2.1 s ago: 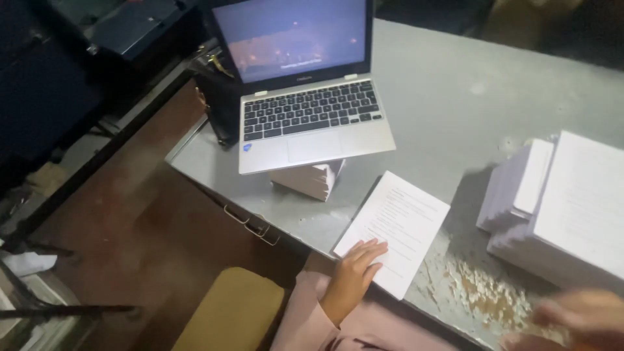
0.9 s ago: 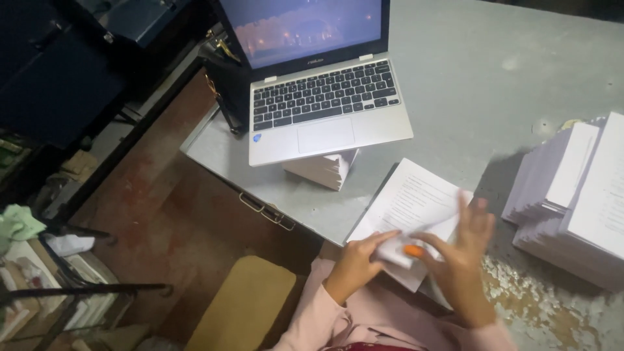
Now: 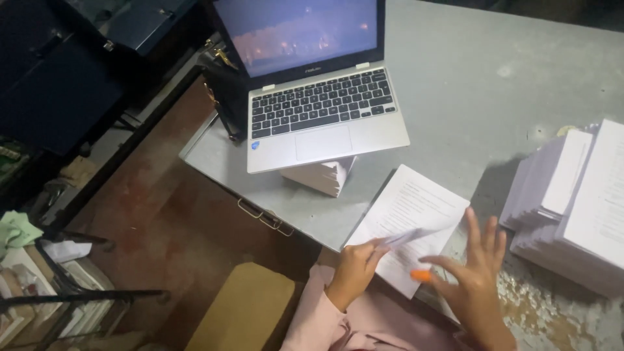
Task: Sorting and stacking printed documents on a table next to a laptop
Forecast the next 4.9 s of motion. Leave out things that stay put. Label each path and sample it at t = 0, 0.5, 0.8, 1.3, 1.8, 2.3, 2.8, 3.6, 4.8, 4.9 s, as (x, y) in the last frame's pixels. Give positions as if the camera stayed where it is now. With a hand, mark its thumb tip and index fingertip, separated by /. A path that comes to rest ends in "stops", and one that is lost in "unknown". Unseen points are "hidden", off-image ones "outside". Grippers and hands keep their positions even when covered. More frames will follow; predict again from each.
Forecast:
left hand: (386, 247)/(391, 236) (385, 246)/(387, 238) (388, 250)/(390, 238) (383, 246)/(365, 264) (382, 263)/(396, 237) (380, 265)/(393, 235) (385, 251)/(394, 237) (372, 266)/(398, 240) (384, 245)/(386, 240) (392, 255)/(397, 241)
right hand: (421, 272)/(423, 262) (405, 285)/(409, 260) (412, 271)/(418, 264) (405, 287)/(411, 261) (409, 265)/(411, 253) (403, 258)/(412, 256) (411, 275)/(407, 253) (413, 262)/(415, 254) (420, 277)/(418, 261) (420, 274)/(416, 273)

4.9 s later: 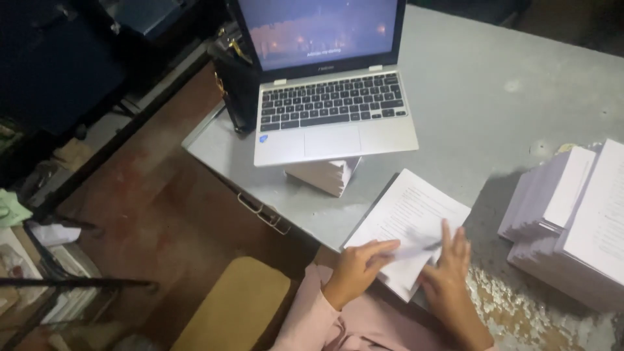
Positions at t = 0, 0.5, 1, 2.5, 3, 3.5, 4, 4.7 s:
bunch of printed white sheets: (408, 227) (408, 217) (408, 225) (405, 227) (409, 217) (423, 288) (527, 330) (520, 330)
left hand: (393, 258)/(399, 244) (380, 242)/(357, 261) (369, 261)/(397, 236) (405, 285)/(400, 236) (383, 251)/(399, 238) (417, 323)/(397, 235) (495, 320)/(511, 313) (486, 305)/(495, 304)
right hand: (419, 278)/(415, 277) (405, 289)/(414, 253) (444, 273)/(445, 265) (405, 257)/(413, 253) (452, 263)/(422, 238) (484, 323)/(487, 294) outside outside

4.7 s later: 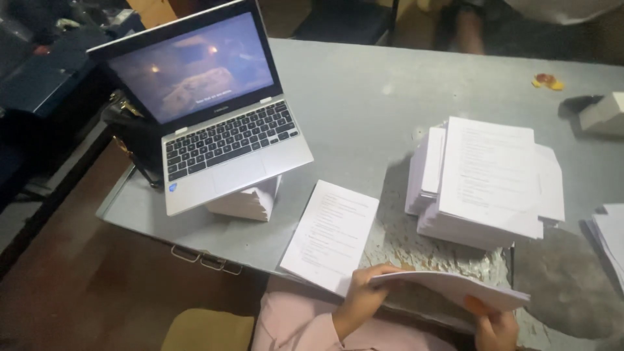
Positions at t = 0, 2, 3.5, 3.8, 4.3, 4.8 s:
bunch of printed white sheets: (450, 290) (452, 166) stops
left hand: (398, 278)/(405, 274) (371, 230)/(373, 218) (322, 278)/(314, 248) (312, 273)/(313, 249) (313, 282)/(314, 250) (308, 267)/(310, 249)
right hand: (472, 298)/(482, 294) (499, 262)/(487, 251) (326, 270)/(336, 265) (342, 276)/(343, 265) (325, 267)/(322, 251) (336, 277)/(335, 263)

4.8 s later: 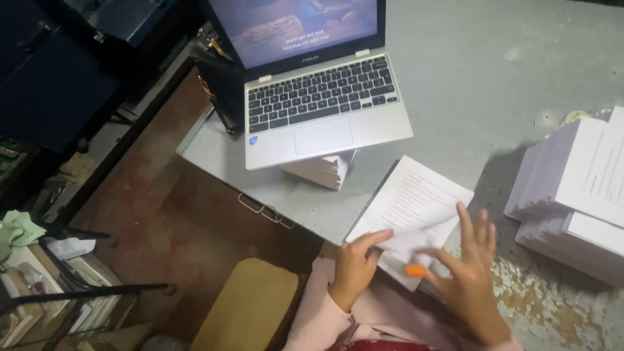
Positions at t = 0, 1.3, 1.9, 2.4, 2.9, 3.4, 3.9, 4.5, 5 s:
left hand: (383, 250)/(389, 232) (378, 252)/(389, 231) (381, 255)/(387, 231) (381, 250)/(387, 233) (397, 272)/(391, 234) (377, 237)/(365, 255) (393, 264)/(387, 231) (381, 245)/(386, 236) (380, 253)/(388, 231)
right hand: (414, 269)/(418, 256) (409, 269)/(420, 259) (411, 273)/(418, 254) (432, 277)/(433, 261) (405, 278)/(409, 248) (417, 282)/(420, 254) (408, 254)/(416, 246) (410, 272)/(417, 248) (410, 267)/(416, 242)

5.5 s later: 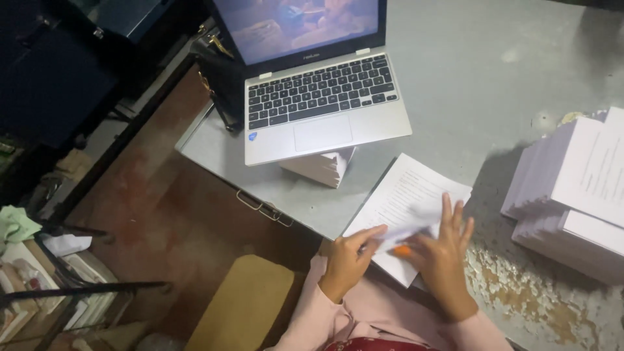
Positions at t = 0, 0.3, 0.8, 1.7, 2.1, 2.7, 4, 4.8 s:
bunch of printed white sheets: (407, 209) (407, 208) (406, 210) (406, 200) (406, 207) (410, 198) (554, 334) (537, 312)
left hand: (375, 243)/(382, 224) (368, 242)/(383, 224) (376, 252)/(386, 226) (371, 234)/(372, 241) (369, 243)/(382, 225) (371, 236)/(366, 245) (483, 305)/(513, 302) (475, 297)/(498, 291)
right hand: (397, 251)/(404, 231) (422, 266)/(428, 250) (412, 264)/(408, 238) (404, 270)/(412, 245) (412, 250)/(419, 236) (452, 233)/(456, 211) unknown

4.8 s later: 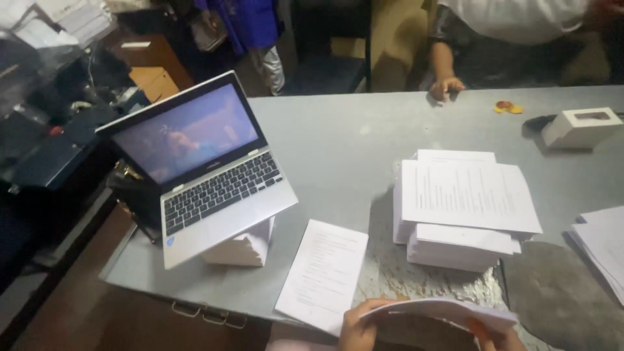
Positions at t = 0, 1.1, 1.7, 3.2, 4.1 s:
bunch of printed white sheets: (439, 312) (412, 306) (385, 324) (467, 192) (465, 194)
left hand: (382, 316)/(395, 303) (364, 311)/(359, 303) (344, 324)/(348, 310) (315, 270)/(329, 262) (316, 271)/(330, 263)
right hand: (472, 317)/(482, 308) (466, 321)/(464, 302) (442, 337)/(429, 309) (474, 229)/(476, 226) (476, 242)/(467, 240)

